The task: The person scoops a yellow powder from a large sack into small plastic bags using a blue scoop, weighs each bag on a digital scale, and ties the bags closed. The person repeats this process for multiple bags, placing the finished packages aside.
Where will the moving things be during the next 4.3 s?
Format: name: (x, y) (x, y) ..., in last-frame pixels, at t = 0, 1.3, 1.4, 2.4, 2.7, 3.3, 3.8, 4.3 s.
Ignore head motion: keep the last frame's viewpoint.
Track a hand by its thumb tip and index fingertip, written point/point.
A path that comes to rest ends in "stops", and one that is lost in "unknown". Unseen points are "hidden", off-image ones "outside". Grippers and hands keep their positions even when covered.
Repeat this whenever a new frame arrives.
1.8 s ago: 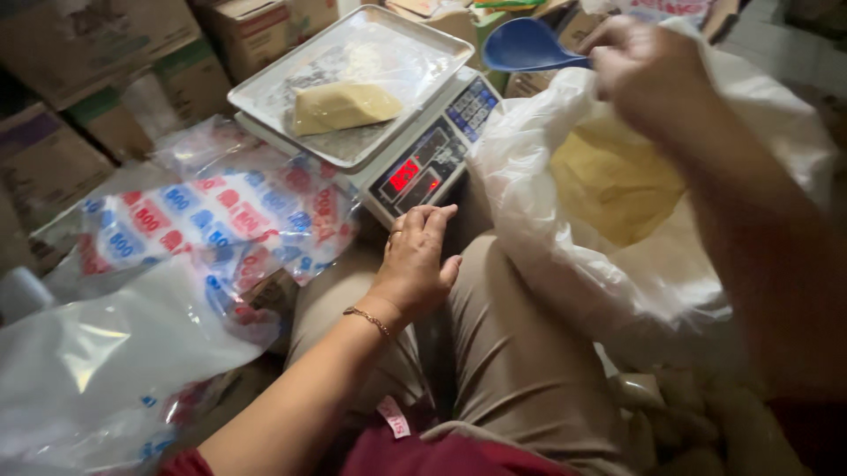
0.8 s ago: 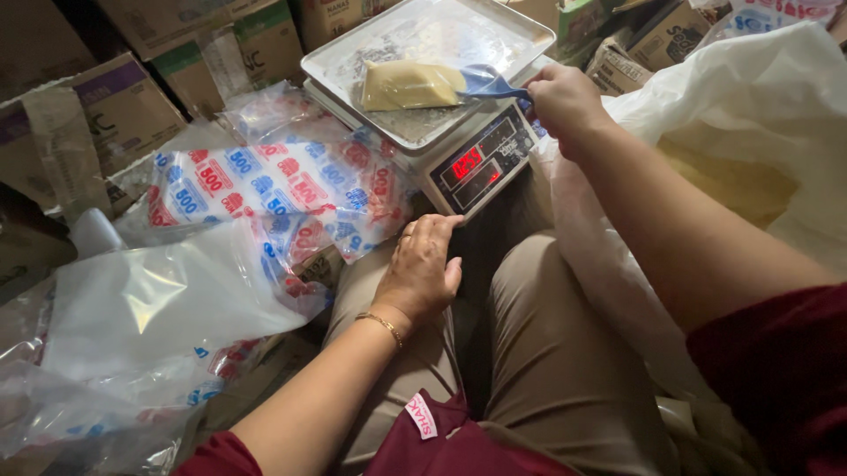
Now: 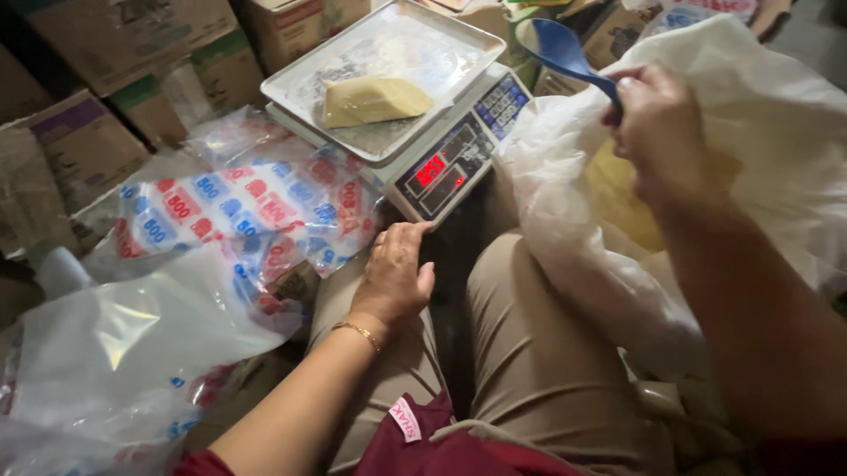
blue plastic scoop: (565, 54) (624, 19) (558, 19) (451, 87) (447, 90) (542, 49) (701, 116) (654, 150)
right hand: (626, 84)/(607, 83) (694, 49)/(679, 42) (622, 46)/(606, 39) (478, 81)/(467, 82) (485, 95)/(474, 93) (586, 77)/(577, 71) (759, 154)/(745, 153) (674, 195)/(683, 175)

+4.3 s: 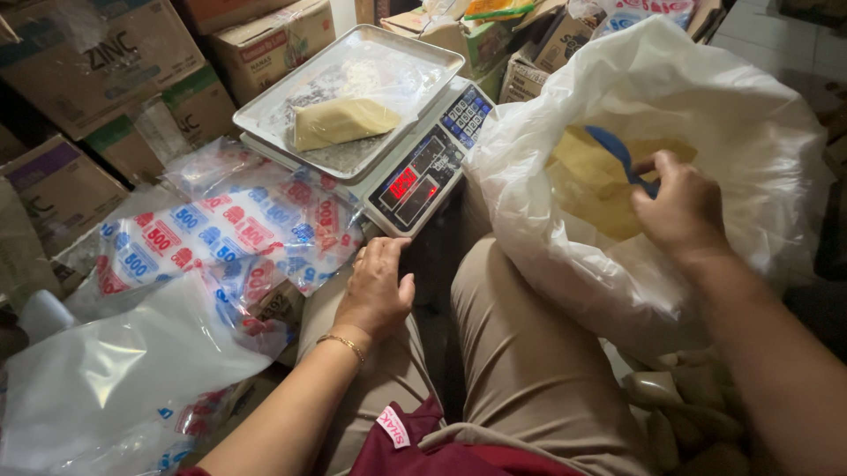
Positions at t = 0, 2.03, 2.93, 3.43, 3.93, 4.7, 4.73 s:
blue plastic scoop: (618, 151) (600, 199) stops
small plastic bag of yellow powder: (344, 122) (385, 107) (529, 249) (575, 275) (571, 283) (572, 313) (571, 313)
left hand: (412, 278)/(406, 240) (385, 263)/(373, 233) (535, 165)/(532, 167) (574, 188)/(565, 193) (603, 229)/(588, 192) (600, 255)/(603, 263) (597, 255)/(602, 264)
right hand: (637, 190)/(643, 172) (402, 13)/(413, 19) (613, 203)/(623, 190) (661, 214)/(663, 197) (583, 231)/(570, 228) (610, 218)/(604, 226) (610, 218)/(602, 224)

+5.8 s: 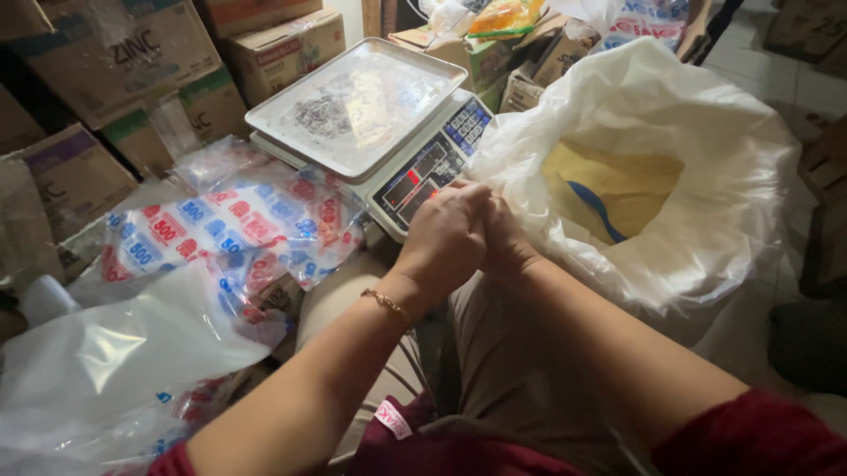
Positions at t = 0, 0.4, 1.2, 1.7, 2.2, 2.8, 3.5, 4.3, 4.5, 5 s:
small plastic bag of yellow powder: hidden hidden (512, 266) (541, 286) (540, 300) (521, 242) (563, 226) (546, 292) (548, 300) (571, 302)
left hand: (485, 207)/(489, 205) (503, 217)/(505, 225) (557, 211)/(564, 195) (581, 231)/(568, 252) (571, 249)/(559, 266) (514, 225)/(502, 225) (488, 140)/(500, 144) (543, 231)/(543, 233) (541, 238)/(544, 242) (572, 239)/(563, 245)
right hand: (466, 191)/(446, 195) (428, 217)/(428, 218) (537, 187)/(532, 212) (586, 168)/(585, 203) (588, 247)/(586, 232) (556, 210)/(561, 240) (474, 201)/(465, 207) (562, 236)/(552, 231) (575, 255)/(566, 242) (600, 237)/(594, 230)

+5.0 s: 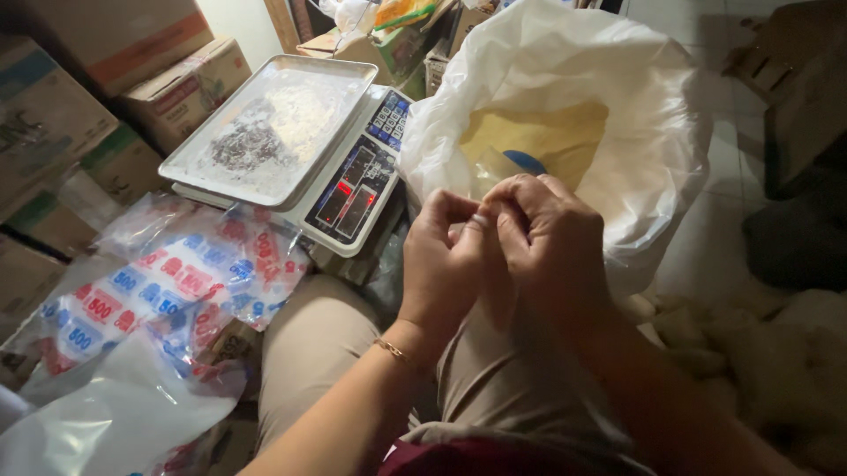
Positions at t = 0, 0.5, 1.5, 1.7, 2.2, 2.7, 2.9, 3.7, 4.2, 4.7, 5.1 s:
small plastic bag of yellow powder: (495, 278) (499, 281) (507, 275) (508, 280) (507, 281) (511, 288) (513, 290) (528, 304) (585, 282) (646, 283) (742, 335)
left hand: (485, 213)/(480, 221) (493, 222)/(494, 214) (508, 224)/(493, 200) (507, 227)/(496, 206) (500, 217)/(486, 205) (506, 220)/(515, 226) (510, 227)/(519, 230) (537, 239)/(544, 243) (576, 215)/(590, 222) (639, 225)/(629, 192) (637, 248)/(634, 214)
right hand: (503, 207)/(496, 201) (505, 232)/(508, 197) (521, 219)/(515, 207) (522, 224)/(516, 212) (516, 230)/(524, 220) (518, 225)/(539, 215) (530, 219)/(548, 210) (549, 204)/(557, 232) (601, 191)/(591, 210) (638, 287)/(626, 259) (741, 332)/(742, 325)

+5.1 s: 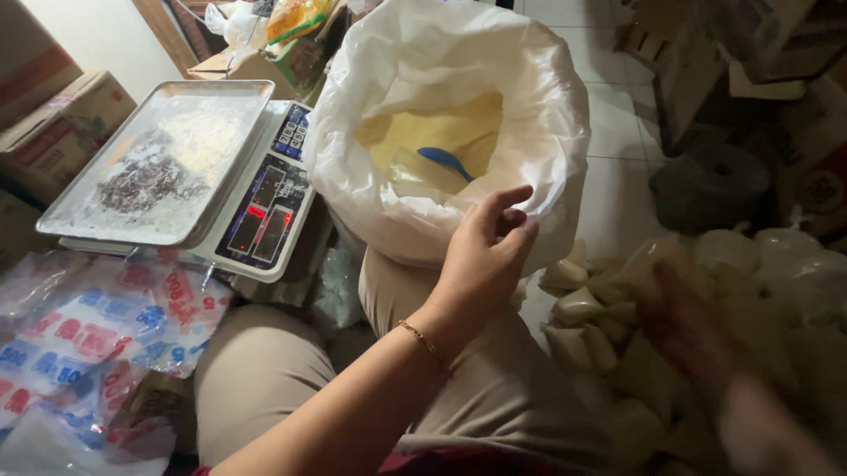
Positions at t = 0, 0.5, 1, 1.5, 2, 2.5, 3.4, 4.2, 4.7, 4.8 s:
small plastic bag of yellow powder: (658, 284) (684, 309) (684, 309) hidden hidden hidden hidden hidden hidden hidden
small clear plastic bag: hidden hidden hidden hidden hidden hidden (110, 298) (204, 293) (207, 252) (213, 279)
left hand: (532, 224)/(527, 193) (520, 236)/(516, 206) (517, 239)/(516, 212) (459, 227)/(475, 202) (259, 280)/(267, 263) (149, 331)/(137, 316) (169, 337)/(130, 310) (191, 301)/(206, 259) (155, 299)/(168, 312) (166, 294)/(177, 313)
right hand: (654, 282)/(656, 276) (710, 336)/(718, 336) (705, 319)/(712, 314) (641, 218)/(645, 204) (463, 170)/(455, 149) (243, 284)/(222, 279) (140, 289)/(154, 307) (212, 203)/(218, 221) (228, 194)/(222, 156) (202, 253)/(212, 228)

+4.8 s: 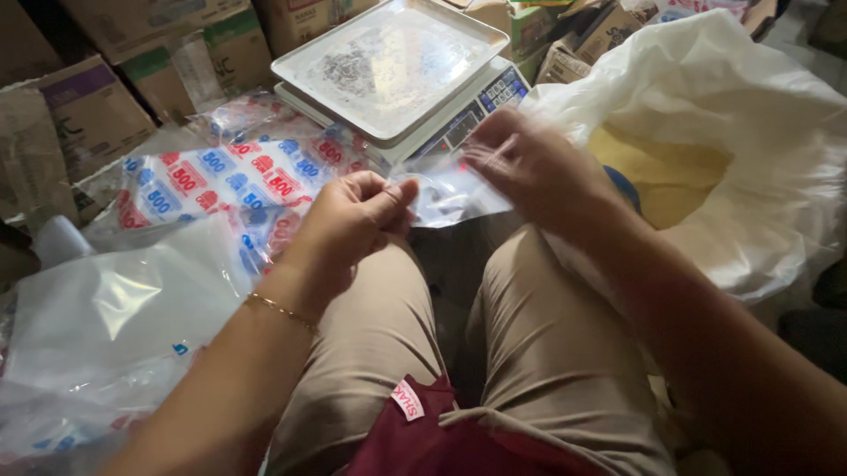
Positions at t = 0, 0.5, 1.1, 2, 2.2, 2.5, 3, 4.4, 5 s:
small clear plastic bag: (450, 192) (462, 232) (482, 228) (510, 201) (508, 204) (513, 202) (513, 197) (665, 139) (641, 185)
clear plastic cup: hidden hidden hidden hidden hidden (633, 163) (610, 181) (701, 160) (743, 159)
left hand: (408, 183)/(401, 203) (476, 171)/(460, 198) (471, 190)/(473, 188) (496, 196)/(501, 174) (489, 186)/(501, 173) (491, 193)/(501, 179) (493, 173)/(505, 161) (658, 90)/(679, 68) (646, 156)/(654, 139)
right hand: (463, 166)/(471, 147) (478, 194)/(471, 181) (521, 219)/(489, 190) (577, 182)/(575, 160) (584, 195)/(607, 166) (611, 179)/(643, 157) (594, 196)/(627, 167) (717, 168)/(696, 150) (815, 180)/(828, 132)

